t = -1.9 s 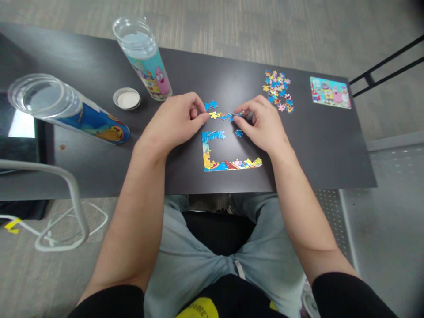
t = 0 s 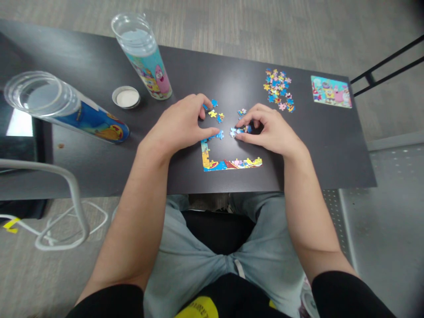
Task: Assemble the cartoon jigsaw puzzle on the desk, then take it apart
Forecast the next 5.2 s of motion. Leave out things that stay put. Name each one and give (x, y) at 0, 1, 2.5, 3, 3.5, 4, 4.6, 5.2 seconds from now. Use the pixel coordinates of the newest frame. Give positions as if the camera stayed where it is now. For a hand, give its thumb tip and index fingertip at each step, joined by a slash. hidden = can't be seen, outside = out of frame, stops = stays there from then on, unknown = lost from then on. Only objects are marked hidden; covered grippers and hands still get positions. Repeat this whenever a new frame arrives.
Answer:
blue and white puzzle piece: hidden hidden hidden hidden hidden (249, 129) (252, 125) (240, 131)
left hand: (221, 135)/(212, 115) (216, 133)/(211, 115) (219, 132)/(215, 113) (220, 134)/(217, 114) (223, 133)/(217, 113) (215, 124)/(206, 110) (210, 115)/(204, 106) (208, 113)/(201, 107)
right hand: (237, 137)/(236, 130) (238, 135)/(240, 133) (237, 138)/(234, 131) (234, 139)/(231, 131) (232, 137)/(231, 132) (248, 124)/(252, 122) (248, 130)/(253, 126) (236, 137)/(243, 132)

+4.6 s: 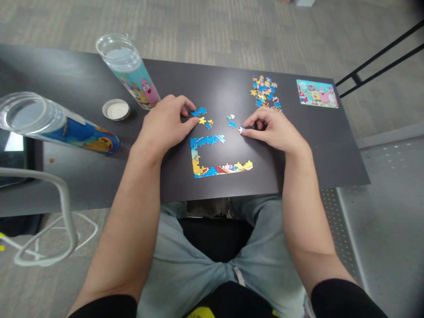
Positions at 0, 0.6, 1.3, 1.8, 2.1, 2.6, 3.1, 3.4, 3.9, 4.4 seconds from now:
blue and white puzzle piece: (242, 130) (230, 136) (239, 130) (237, 130) (237, 130) (237, 130) (239, 130) (240, 130) (238, 137) (240, 137)
pale pink and blue puzzle piece: (231, 117) (231, 117) (231, 117) (229, 118) (232, 118) (236, 121) (234, 139) stops
left hand: (200, 123)/(194, 114) (198, 121)/(191, 116) (189, 116)/(191, 114) (207, 123)/(209, 119) (200, 117)/(201, 114) (214, 126)/(212, 122) (211, 126)/(210, 121) (228, 141)/(225, 132) (231, 140)/(228, 136) (213, 120)/(210, 120)
right hand: (238, 135)/(243, 131) (226, 143)/(233, 137) (237, 134)/(241, 129) (233, 120)/(228, 117) (233, 119)/(234, 119) (234, 123)/(234, 120) (230, 136)/(233, 131) (237, 135)/(243, 130) (237, 140)/(241, 136) (236, 141)/(241, 136)

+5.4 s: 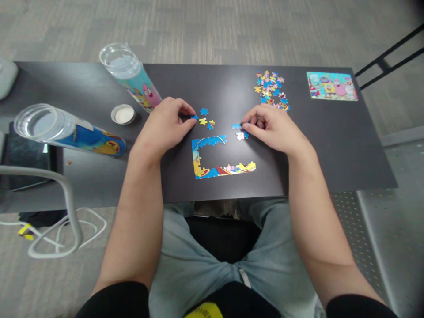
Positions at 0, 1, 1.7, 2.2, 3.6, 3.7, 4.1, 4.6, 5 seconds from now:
blue edge puzzle piece: (195, 117) (224, 123) (227, 139) (229, 139) stops
left hand: (195, 124)/(193, 118) (226, 121)/(218, 116) (223, 140)/(219, 134) (225, 141)/(220, 135) (227, 140)/(223, 137) (228, 140)/(223, 136) (226, 140)/(223, 136) (228, 138)/(223, 136) (205, 115)/(197, 116)
right hand: (240, 131)/(243, 128) (231, 126)/(236, 123) (227, 138)/(232, 138) (231, 137)/(235, 135) (242, 142)/(244, 137) (241, 143)/(245, 139) (239, 141)/(242, 138) (239, 139)/(240, 135) (236, 129)/(230, 127)

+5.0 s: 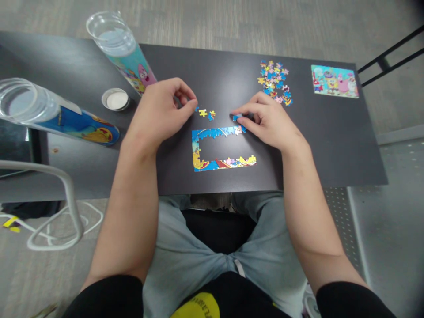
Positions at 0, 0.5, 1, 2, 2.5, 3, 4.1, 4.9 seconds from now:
blue corner puzzle piece: (237, 117) (251, 120) (254, 126) (251, 128) stops
blue knobbed puzzle piece: (197, 110) (197, 108) (197, 106) (193, 109) (194, 106) (194, 106) (231, 108) (234, 111)
left hand: (205, 105)/(197, 105) (201, 111)/(191, 105) (212, 114)/(202, 108) (216, 116)/(205, 110) (203, 111)/(193, 106) (202, 114)/(194, 107) (208, 120)/(200, 113) (217, 119)/(206, 112)
right hand: (236, 121)/(230, 119) (243, 124)/(251, 124) (249, 135)/(255, 128) (245, 136)/(251, 132) (246, 134)/(251, 133) (247, 130)/(249, 126) (244, 126)/(250, 121) (227, 118)/(231, 113)

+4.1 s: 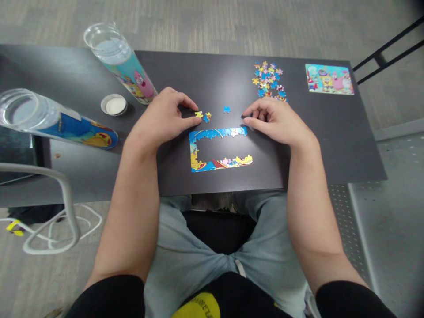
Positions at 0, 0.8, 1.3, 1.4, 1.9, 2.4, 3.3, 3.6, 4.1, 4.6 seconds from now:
blue knobbed puzzle piece: (227, 110) (230, 112) (250, 118) (255, 120) (245, 135) (245, 136) stops
yellow puzzle piece: (199, 115) (205, 114) (204, 110) (203, 109) (203, 108) (203, 108) (203, 109) (214, 113) (236, 127) (247, 125)
left hand: (204, 121)/(196, 115) (213, 121)/(202, 114) (213, 117)/(209, 113) (215, 116)/(208, 113) (214, 115)/(207, 110) (212, 115)/(207, 111) (212, 115)/(208, 109) (223, 122)/(218, 113) (248, 127)/(234, 119) (233, 107)/(218, 106)
right hand: (240, 126)/(245, 121) (223, 119)/(227, 114) (245, 124)/(252, 116) (249, 128)/(253, 118) (242, 143)/(246, 135) (241, 138)/(247, 137) (241, 136)/(247, 131) (242, 125)/(247, 123) (225, 134)/(236, 126) (237, 130)/(240, 123)

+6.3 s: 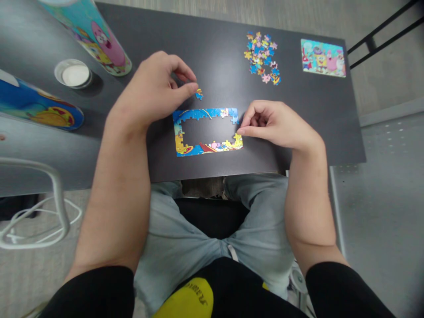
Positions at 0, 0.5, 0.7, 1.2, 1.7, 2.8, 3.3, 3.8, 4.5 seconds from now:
blue and yellow puzzle piece: (199, 94) (198, 94) (198, 95) (234, 96) (238, 124) stops
left hand: (206, 91)/(196, 87) (201, 100)/(200, 95) (203, 102)/(198, 95) (239, 105)/(227, 96) (224, 115)/(224, 108) (229, 118)/(231, 111) (232, 119)/(237, 115) (236, 116)/(236, 113) (230, 108)/(234, 104)
right hand: (229, 139)/(246, 132) (228, 130)/(245, 126) (227, 128)/(242, 125) (226, 100)/(236, 99) (230, 136)/(241, 126) (228, 133)/(240, 126) (229, 131)/(241, 124) (229, 131)/(242, 121) (229, 126)/(241, 117)

